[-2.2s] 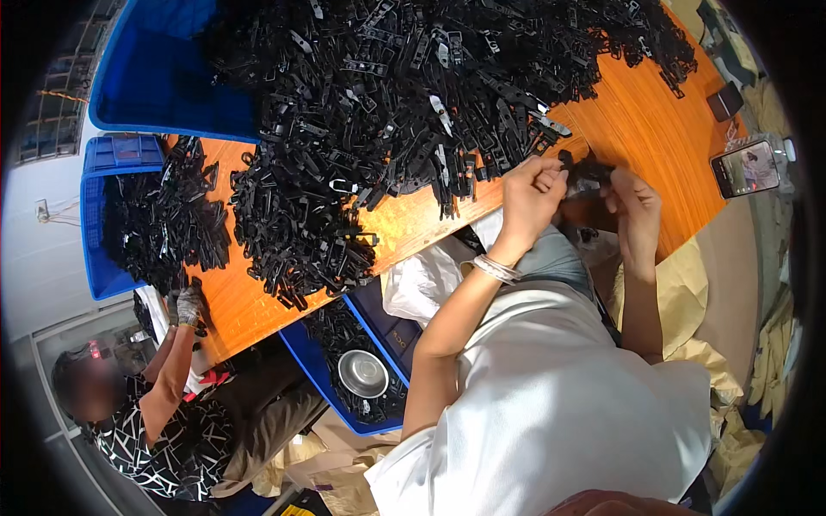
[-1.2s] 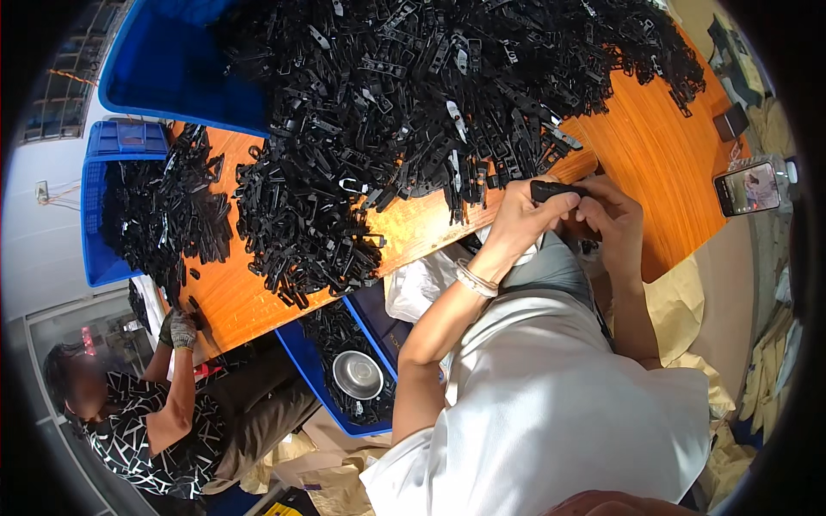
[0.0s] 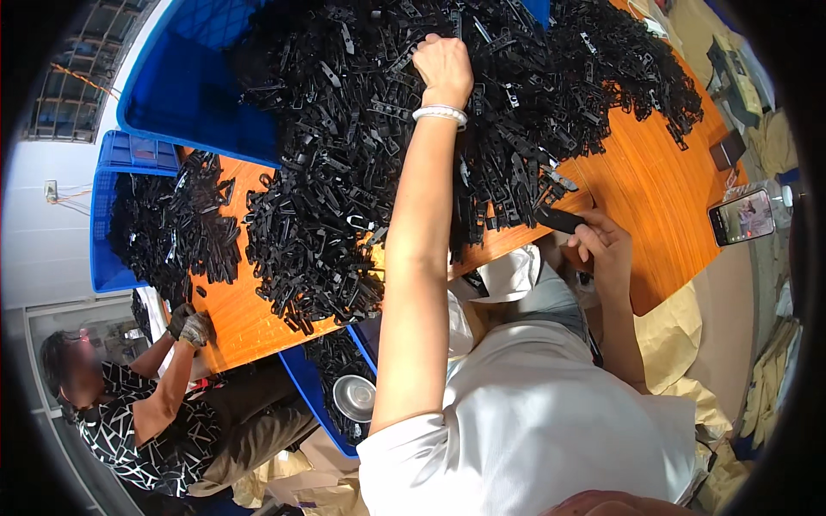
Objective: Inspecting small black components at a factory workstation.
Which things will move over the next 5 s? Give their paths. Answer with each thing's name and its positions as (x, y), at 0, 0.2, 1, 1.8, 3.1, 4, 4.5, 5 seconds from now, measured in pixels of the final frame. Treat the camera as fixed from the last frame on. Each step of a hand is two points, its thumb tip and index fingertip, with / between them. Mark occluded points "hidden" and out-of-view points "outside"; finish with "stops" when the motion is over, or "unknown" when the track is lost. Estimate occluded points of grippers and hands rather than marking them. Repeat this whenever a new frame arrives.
black plastic buckle piece: (561, 221) (571, 221) (510, 260) (492, 269) hidden hidden hidden hidden
black plastic strip: hidden (419, 45) (491, 242) (487, 263) hidden hidden hidden hidden
black plastic buckle piece: hidden hidden hidden hidden (565, 173) (578, 207) (567, 201) (516, 213)
left hand: (450, 54)/(444, 51) (452, 60)/(437, 58) (489, 236)/(503, 228) (498, 283)/(494, 257) (469, 251)/(458, 229) (461, 192)/(461, 186) (495, 204)/(494, 198) (488, 216)/(488, 213)
right hand: (579, 226)/(575, 215) (589, 230)/(585, 219) (533, 264)/(527, 248) (515, 265)/(506, 244) (564, 190)/(564, 173) (592, 219)/(586, 211) (581, 211)/(577, 204) (542, 200)/(535, 203)

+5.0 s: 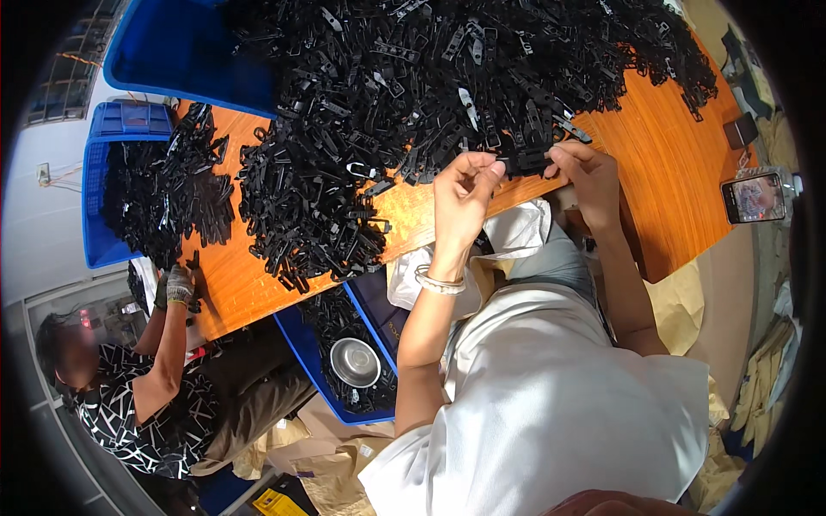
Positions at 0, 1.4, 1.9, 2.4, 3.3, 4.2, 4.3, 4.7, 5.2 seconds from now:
black plastic buckle piece: (529, 163) (563, 161) (561, 152) (517, 177) (501, 207) (496, 232) hidden hidden hidden
black plastic strip: hidden outside (455, 6) (506, 132) (491, 190) hidden hidden hidden hidden
small black U-shaped clip: hidden hidden hidden hidden hidden hidden hidden (395, 181) (375, 183)
left hand: (499, 164)/(499, 162) outside (467, 6)/(463, 1) (480, 102)/(515, 122) (500, 220)/(485, 185) (390, 201)/(382, 181) (384, 196)/(379, 184) (389, 184)/(389, 178) (350, 178)/(363, 157)
right hand: (556, 151)/(548, 154) (583, 163)/(575, 154) (580, 157)/(572, 149) (545, 173)/(537, 159) (525, 205)/(512, 167) (516, 222)/(508, 212) (527, 214)/(521, 205) (614, 117)/(615, 112) (593, 104)/(597, 93)

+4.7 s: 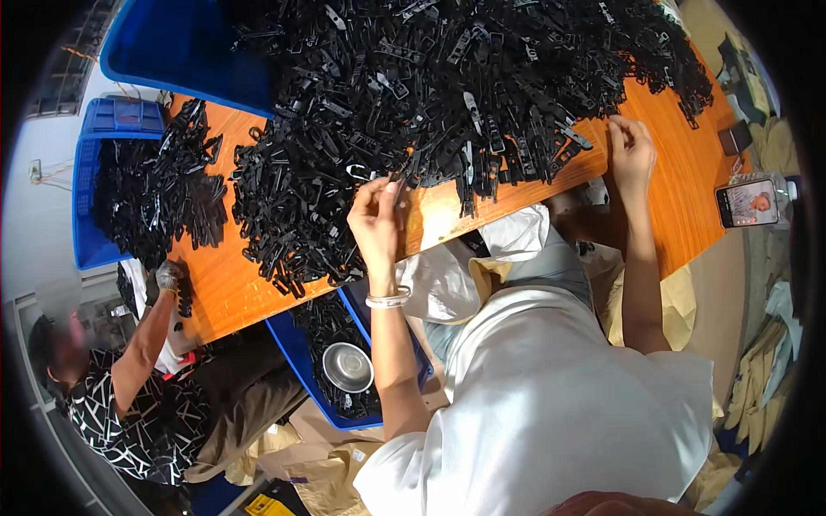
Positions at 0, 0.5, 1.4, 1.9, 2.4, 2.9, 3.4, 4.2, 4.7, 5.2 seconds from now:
small black U-shaped clip: (394, 184) (373, 186) (502, 206) hidden hidden hidden hidden hidden hidden hidden
black plastic buckle piece: hidden (601, 115) (525, 199) (542, 191) (568, 157) (524, 161) (515, 165) (576, 147) (573, 139) (541, 163)
black plastic strip: hidden hidden hidden hidden hidden hidden hidden outside (489, 46) (535, 144)
left hand: (388, 188)/(387, 181) (348, 181)/(361, 160) (525, 218)/(506, 161) (524, 193)/(522, 171) (489, 153)/(483, 152) (483, 158)/(485, 161) (529, 164)/(526, 171) (490, 1)/outside (504, 59)/(494, 36) (525, 169)/(529, 128)
right hand: (612, 123)/(612, 118) (592, 111)/(596, 99) (545, 205)/(538, 199) (560, 201)/(554, 189) (580, 162)/(574, 152) (547, 158)/(540, 162) (548, 173)/(544, 163) (593, 162)/(586, 155) (588, 150)/(583, 141) (568, 162)/(563, 152)

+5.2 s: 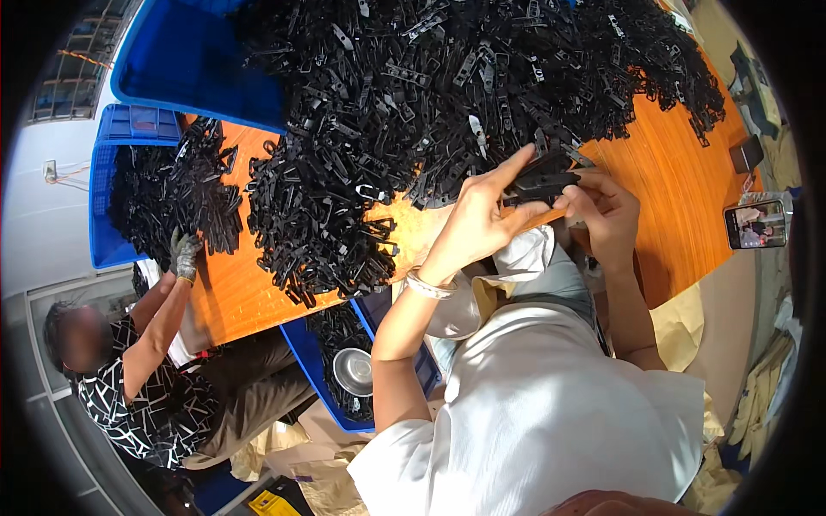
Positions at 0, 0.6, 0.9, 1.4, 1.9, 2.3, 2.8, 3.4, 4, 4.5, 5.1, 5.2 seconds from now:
black plastic buckle piece: (545, 188) (515, 219) (492, 266) hidden hidden hidden hidden hidden hidden hidden hidden hidden
black plastic strip: (539, 170) (509, 213) hidden hidden hidden hidden hidden hidden hidden hidden hidden hidden
small black U-shaped clip: hidden hidden hidden hidden (438, 173) (500, 180) (512, 195) hidden hidden hidden hidden hidden
black plastic buckle piece: hidden hidden hidden hidden hidden (579, 157) (534, 191) (546, 194) (586, 174) (615, 156) (599, 172) (587, 178)
left hand: (528, 195)/(534, 154) (509, 237)/(508, 209) (377, 213)/(374, 193) (377, 187)/(376, 168) (442, 176)/(435, 160) (513, 193)/(504, 163) (531, 211)/(513, 161) (508, 189)/(518, 191) (456, 219)/(457, 212) (489, 215)/(488, 210) (529, 196)/(522, 197) (521, 197)/(515, 198)
right hand: (572, 188)/(568, 177) (540, 223)/(529, 201) (510, 263)/(502, 251) (562, 203)/(562, 196) (592, 127)/(596, 123) (587, 163)/(588, 154) (549, 202)/(544, 196) (563, 202)/(560, 193) (603, 180)/(588, 171) (629, 173)/(618, 162) (620, 183)/(610, 180) (606, 186)/(596, 183)

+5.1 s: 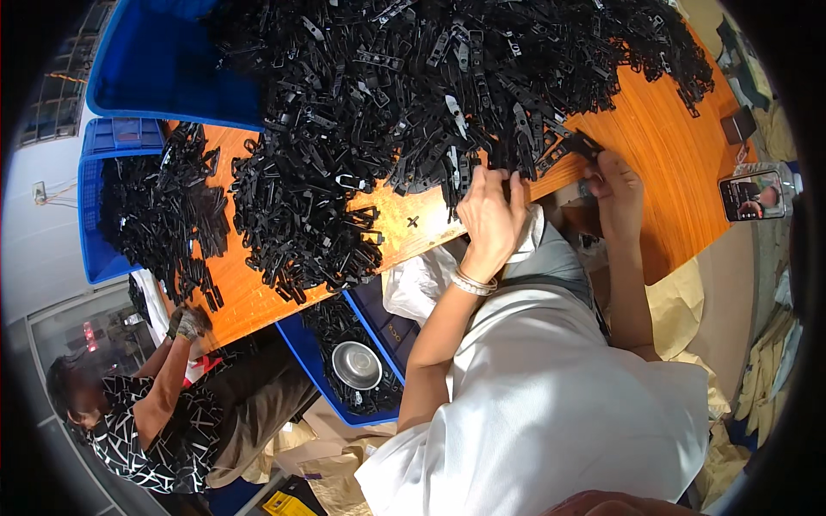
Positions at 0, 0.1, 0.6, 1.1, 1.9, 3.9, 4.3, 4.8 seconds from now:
black plastic buckle piece: (585, 146) (573, 153) (529, 176) (525, 185) (566, 157) (518, 193) (505, 211) (486, 242)
black plastic strip: hidden hidden hidden hidden hidden (507, 177) (500, 205) hidden
left hand: (512, 175)/(505, 177) (504, 176)/(498, 178) (493, 170)/(503, 185) (496, 168)/(508, 199) (525, 103)/(519, 115) (506, 213)/(506, 172) (504, 230)/(499, 194) (377, 219)/(374, 211)
right hand: (607, 156)/(596, 153) (593, 160)/(582, 157) (554, 179)/(551, 181) (548, 184)/(546, 186) (583, 162)/(572, 154) (547, 194)/(543, 173) (541, 208)/(525, 180) (513, 244)/(507, 233)

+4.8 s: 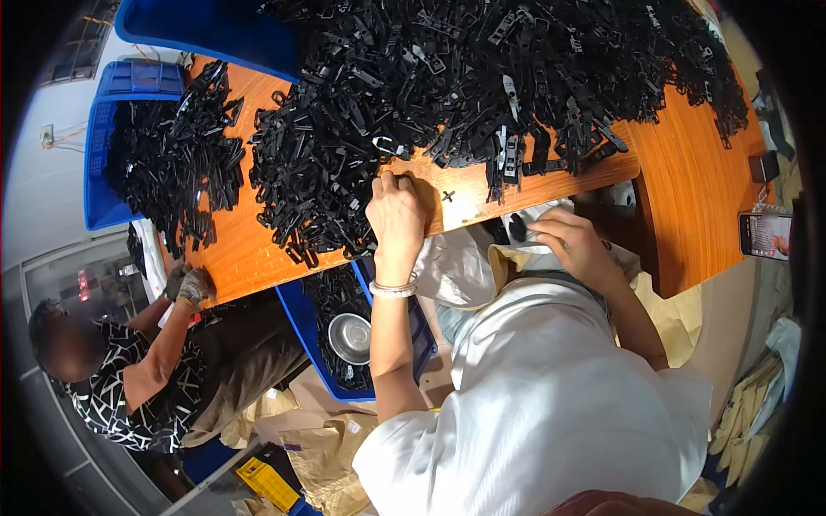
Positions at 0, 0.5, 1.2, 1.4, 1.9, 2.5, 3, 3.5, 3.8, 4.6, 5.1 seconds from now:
small black U-shaped clip: hidden (409, 159) (520, 172) (521, 179) (437, 188) stops
black plastic buckle piece: hidden hidden (560, 167) (558, 170) (565, 168) (551, 172) (528, 185) (531, 200) (612, 185) (612, 169) (595, 182)
curved black plastic strip: (539, 147) (539, 147) (539, 147) (539, 147) (539, 147) (539, 147) (539, 147) (539, 147) (539, 147) (557, 140) (572, 180)
left hand: (408, 190)/(406, 181) (424, 157)/(418, 156) (524, 191)/(522, 155) (530, 197)/(526, 163) (444, 193)/(426, 181) (430, 168)/(421, 166) (518, 205)/(516, 172) (536, 212)/(532, 185) (565, 173)/(559, 170) (558, 147)/(543, 144) (550, 176)/(573, 163)
right hand: (545, 235)/(540, 223) (636, 137)/(636, 131) (591, 176)/(588, 169) (582, 183)/(580, 172) (580, 181)/(576, 171) (572, 190)/(569, 179) (552, 199)/(548, 189) (553, 217)/(548, 202) (624, 196)/(617, 188) (625, 181)/(617, 180) (619, 178)/(609, 185)

